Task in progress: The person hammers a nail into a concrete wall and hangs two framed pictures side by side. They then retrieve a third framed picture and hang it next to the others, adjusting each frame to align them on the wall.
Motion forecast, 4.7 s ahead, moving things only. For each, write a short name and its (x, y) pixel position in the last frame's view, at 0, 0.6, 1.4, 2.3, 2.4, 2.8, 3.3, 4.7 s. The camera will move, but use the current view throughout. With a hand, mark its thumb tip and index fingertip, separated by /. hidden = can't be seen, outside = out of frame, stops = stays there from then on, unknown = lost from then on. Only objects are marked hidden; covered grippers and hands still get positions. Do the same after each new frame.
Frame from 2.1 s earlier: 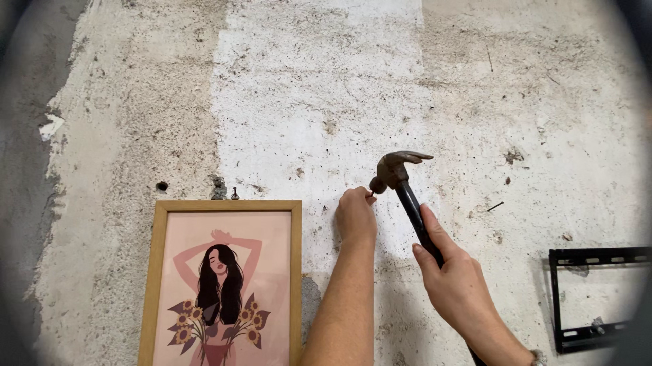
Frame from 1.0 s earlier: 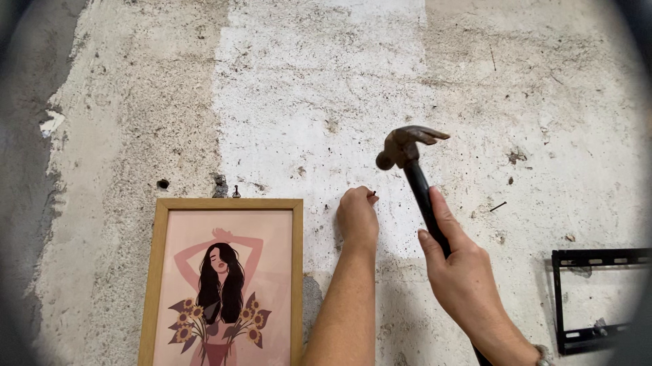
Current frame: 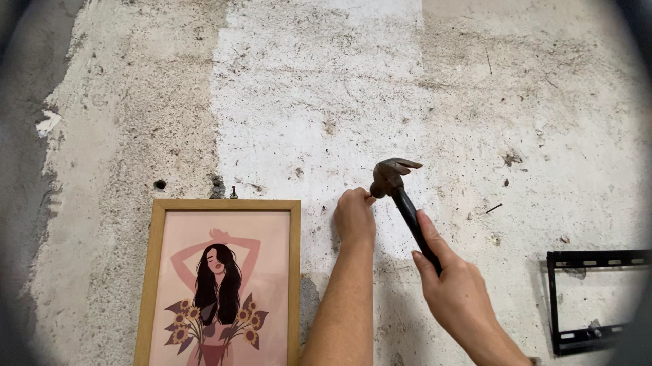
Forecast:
claw hammer with black handle: (410, 217) (403, 214) (407, 213) (405, 218) (409, 218) (416, 198) (411, 215) (408, 222)
right hand: (414, 257)/(422, 220) (404, 251)/(414, 214) (406, 253)/(419, 217) (405, 257)/(417, 221) (408, 259)/(420, 224) (410, 239)/(428, 196) (410, 254)/(423, 218) (408, 261)/(420, 223)

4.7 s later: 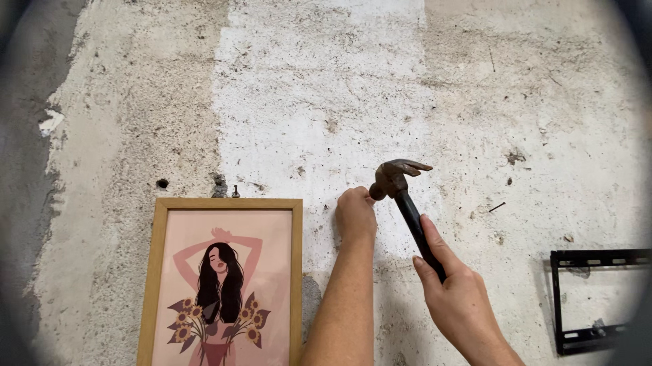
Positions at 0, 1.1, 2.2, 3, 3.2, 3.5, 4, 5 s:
claw hammer with black handle: (414, 222) (425, 193) (418, 245) outside outside outside outside outside
left hand: (372, 199)/(375, 203) (374, 200)/(373, 200) (373, 199)/(374, 200) outside outside outside outside outside
right hand: (414, 261)/(426, 223) (418, 234)/(441, 188) (418, 281)/(432, 238) outside outside outside outside outside

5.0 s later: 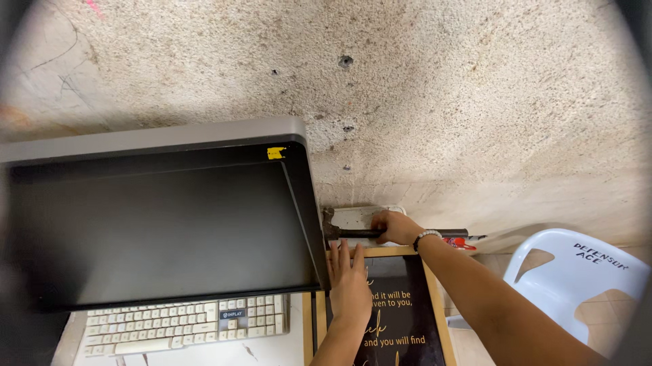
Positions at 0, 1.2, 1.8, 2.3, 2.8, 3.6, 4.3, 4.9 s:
wood-framed black picture with gold quote: (387, 325) (387, 364) (473, 316) outside hidden hidden hidden hidden
left hand: (362, 268)/(358, 244) (331, 335)/(319, 298) (391, 283)/(372, 251) (539, 21)/outside unknown
right hand: (377, 244)/(375, 229) (435, 329)/(440, 313) (531, 305)/(537, 284) outside unknown

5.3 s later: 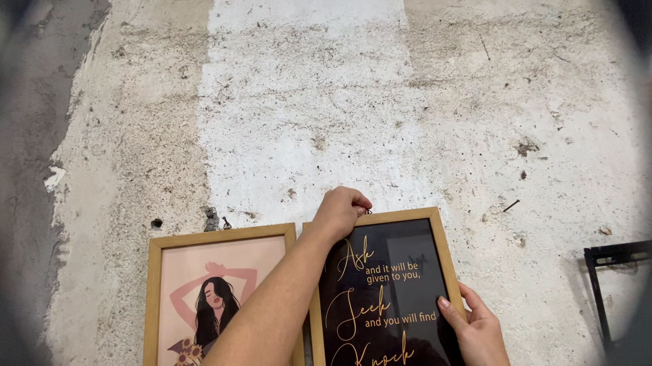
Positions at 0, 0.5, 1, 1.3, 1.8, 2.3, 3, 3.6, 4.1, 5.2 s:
left hand: (363, 210)/(369, 206) (372, 214)/(371, 212) (370, 212)/(368, 214) (377, 220)/(368, 216) (383, 232)/(370, 210) (326, 249)/(331, 223) (321, 354)/(317, 304) outside outside/(323, 355) (318, 240)/(321, 237)
right hand: (442, 300)/(447, 284) (440, 302)/(444, 293) (436, 304)/(453, 305) (439, 307)/(454, 300) (452, 342)/(461, 317) (438, 286)/(451, 262) outside/(462, 335) outside (451, 362)/(470, 330) (422, 229)/(416, 219)

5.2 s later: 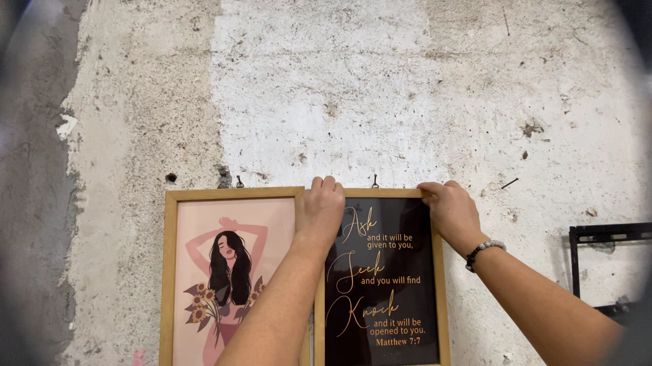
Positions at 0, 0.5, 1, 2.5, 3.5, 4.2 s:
left hand: (329, 201)/(332, 199) (329, 251)/(335, 220) (332, 309)/(332, 272) (366, 212)/(373, 189) (367, 226)/(375, 195) (338, 207)/(344, 190)
right hand: (426, 198)/(422, 188) (434, 257)/(449, 234) (438, 301)/(453, 274) (400, 345)/(396, 359) (423, 265)/(451, 245) (437, 239)/(449, 215)

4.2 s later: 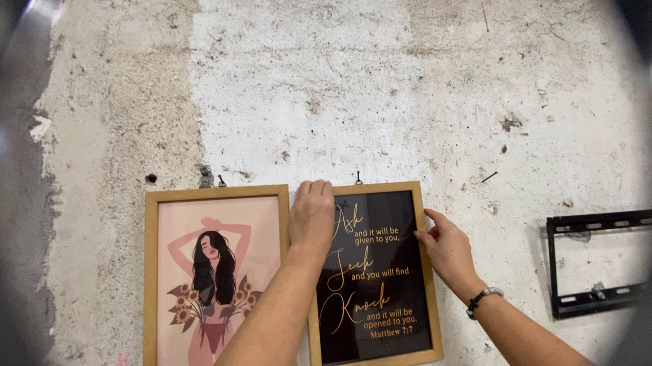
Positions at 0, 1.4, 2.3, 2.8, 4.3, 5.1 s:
wood-framed black picture with gold quote: (369, 271) (368, 272) (371, 274) (371, 275) (367, 273) outside
left hand: (320, 206)/(325, 188) outside/(313, 316) (318, 266)/(331, 218) (331, 231)/(333, 198) outside/(317, 348) outside
right hand: (417, 234)/(428, 211) (411, 359)/(445, 327) (403, 266)/(438, 222) (400, 256)/(420, 203) outside/(436, 345) outside

